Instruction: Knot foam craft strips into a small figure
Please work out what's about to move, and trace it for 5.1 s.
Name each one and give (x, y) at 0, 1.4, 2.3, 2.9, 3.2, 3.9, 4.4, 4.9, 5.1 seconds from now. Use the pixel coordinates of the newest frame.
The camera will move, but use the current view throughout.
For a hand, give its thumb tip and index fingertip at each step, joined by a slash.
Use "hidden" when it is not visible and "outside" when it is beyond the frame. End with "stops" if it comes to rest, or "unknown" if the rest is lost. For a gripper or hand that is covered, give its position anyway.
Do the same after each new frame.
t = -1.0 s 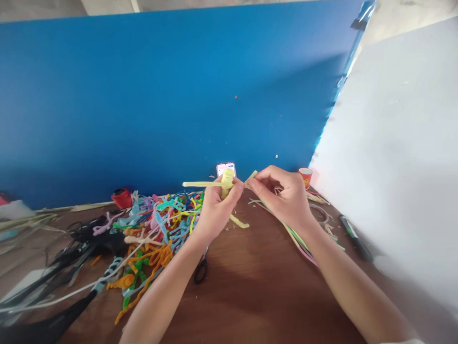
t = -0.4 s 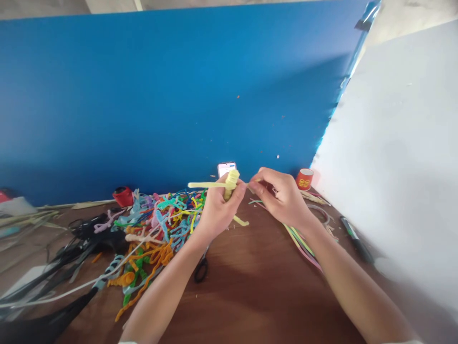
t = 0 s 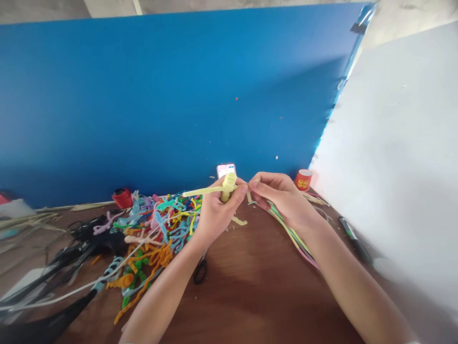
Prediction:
pale yellow craft-strip figure: (228, 188) (232, 195) (223, 184) (223, 186) (219, 184) (241, 201) (218, 184) (226, 187) (238, 194)
left hand: (245, 185)/(245, 190) (246, 191)/(245, 194) (246, 183)/(241, 193) (243, 184)/(243, 191) (241, 181)/(235, 193) (244, 195)/(247, 196) (240, 181)/(238, 191) (243, 185)/(243, 195) (239, 192)/(240, 196)
right hand: (248, 182)/(253, 196) (248, 177)/(261, 197) (249, 186)/(250, 193) (246, 184)/(253, 195) (250, 191)/(242, 186) (248, 179)/(260, 199) (248, 188)/(244, 186) (256, 185)/(249, 191) (257, 188)/(250, 193)

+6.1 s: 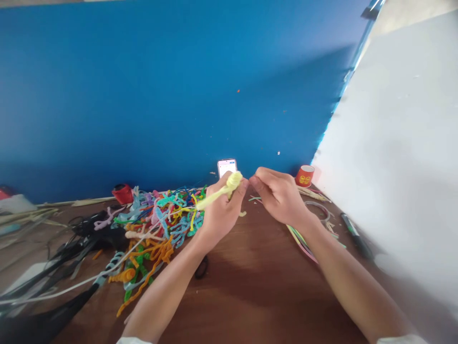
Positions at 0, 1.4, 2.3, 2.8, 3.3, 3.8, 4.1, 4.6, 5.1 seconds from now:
pale yellow craft-strip figure: (230, 186) (217, 178) (226, 191) (220, 179) (224, 180) (240, 199) (218, 178) (221, 179) (244, 203)
left hand: (245, 182)/(247, 189) (236, 177)/(235, 187) (246, 185)/(245, 191) (245, 179)/(241, 189) (247, 180)/(243, 192) (243, 189)/(244, 189) (239, 176)/(238, 184) (240, 178)/(238, 190) (244, 193)/(248, 194)
right hand: (251, 178)/(259, 194) (250, 184)/(244, 186) (248, 179)/(255, 191) (248, 190)/(246, 189) (252, 184)/(253, 192) (247, 182)/(253, 194) (249, 186)/(245, 183) (251, 183)/(253, 192) (250, 184)/(263, 196)

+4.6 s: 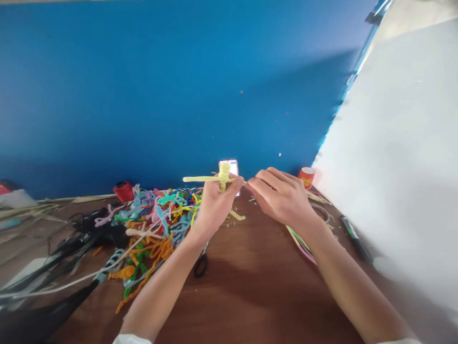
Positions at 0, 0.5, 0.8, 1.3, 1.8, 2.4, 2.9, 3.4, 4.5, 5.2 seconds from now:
pale yellow craft-strip figure: (223, 179) (246, 203) (246, 202) (237, 183) (236, 182) (238, 177) (241, 177) (238, 177) (237, 179) (242, 180)
left hand: (243, 178)/(240, 189) (247, 192)/(250, 194) (246, 192)/(250, 193) (236, 183)/(238, 176) (232, 190)/(236, 186) (244, 175)/(246, 182) (246, 176)/(246, 182) (240, 179)/(240, 188) (242, 177)/(239, 187) (248, 178)/(247, 187)
right hand: (254, 184)/(255, 192) (252, 184)/(265, 196) (251, 188)/(261, 197) (247, 180)/(249, 187) (247, 203)/(237, 198) (258, 180)/(250, 177) (259, 178)/(250, 182) (257, 180)/(249, 187) (261, 182)/(265, 189) (256, 181)/(253, 188)

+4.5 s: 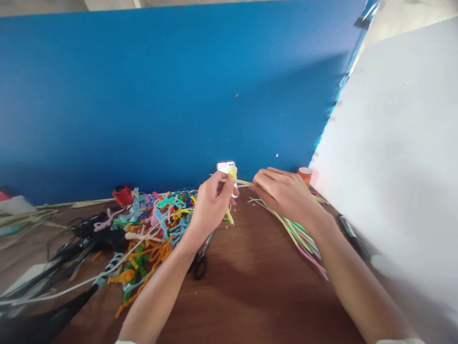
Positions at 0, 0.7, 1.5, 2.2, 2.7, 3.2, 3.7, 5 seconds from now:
pale yellow craft-strip figure: (232, 181) (236, 182) (249, 185) (245, 182) (243, 181) (248, 185) (246, 185) (241, 184)
left hand: (236, 178)/(234, 188) (242, 179)/(241, 189) (240, 186)/(250, 185) (247, 180)/(246, 179) (244, 179)/(240, 179) (250, 187)/(246, 180) (255, 189)/(248, 186) (248, 184)/(243, 183)
right hand: (255, 183)/(260, 190) (250, 182)/(247, 189) (247, 188)/(259, 196) (257, 178)/(257, 185) (260, 176)/(256, 185) (260, 180)/(259, 187) (257, 184)/(257, 191) (252, 184)/(250, 191)

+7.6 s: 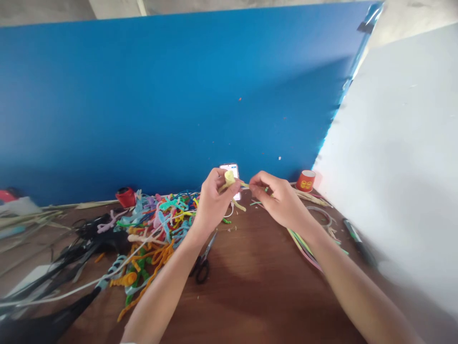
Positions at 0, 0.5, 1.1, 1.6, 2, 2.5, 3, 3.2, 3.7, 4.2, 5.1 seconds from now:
pale yellow craft-strip figure: (230, 182) (238, 192) (235, 189) (246, 190) (236, 185) (242, 187) (250, 194) (241, 187) (239, 195) (243, 191) (232, 190)
left hand: (242, 182)/(232, 180) (246, 194)/(238, 193) (251, 193)/(244, 187) (246, 191)/(252, 191) (249, 185)/(245, 180) (246, 188)/(247, 188) (242, 193)/(253, 194) (243, 189)/(244, 189) (251, 192)/(249, 190) (241, 192)/(251, 188) (247, 186)/(239, 184)
right hand: (251, 186)/(252, 192) (253, 182)/(255, 190) (257, 190)/(251, 195) (252, 193)/(261, 197) (252, 187)/(248, 189) (252, 192)/(251, 199) (253, 191)/(259, 194) (250, 189)/(251, 194) (258, 192)/(254, 199) (253, 188)/(257, 200) (256, 189)/(248, 188)

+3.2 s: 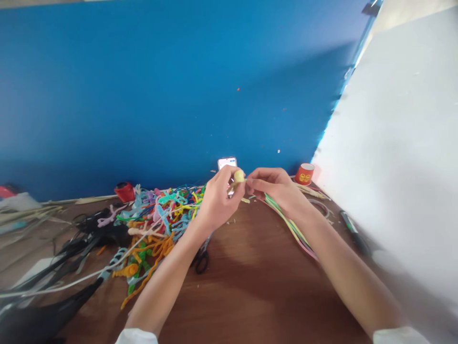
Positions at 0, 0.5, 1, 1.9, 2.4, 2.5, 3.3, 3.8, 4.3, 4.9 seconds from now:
pale yellow craft-strip figure: (239, 180) (237, 188) (241, 184) (229, 182) (232, 180) (238, 185) (228, 182) (231, 184) (215, 170) (227, 186)
left hand: (240, 181)/(241, 181) (249, 185)/(247, 183) (239, 184)/(248, 180) (245, 178)/(236, 177) (238, 183)/(240, 179) (233, 185)/(244, 187) (245, 181)/(237, 174) (248, 184)/(242, 179) (235, 188)/(246, 194) (245, 183)/(237, 178)

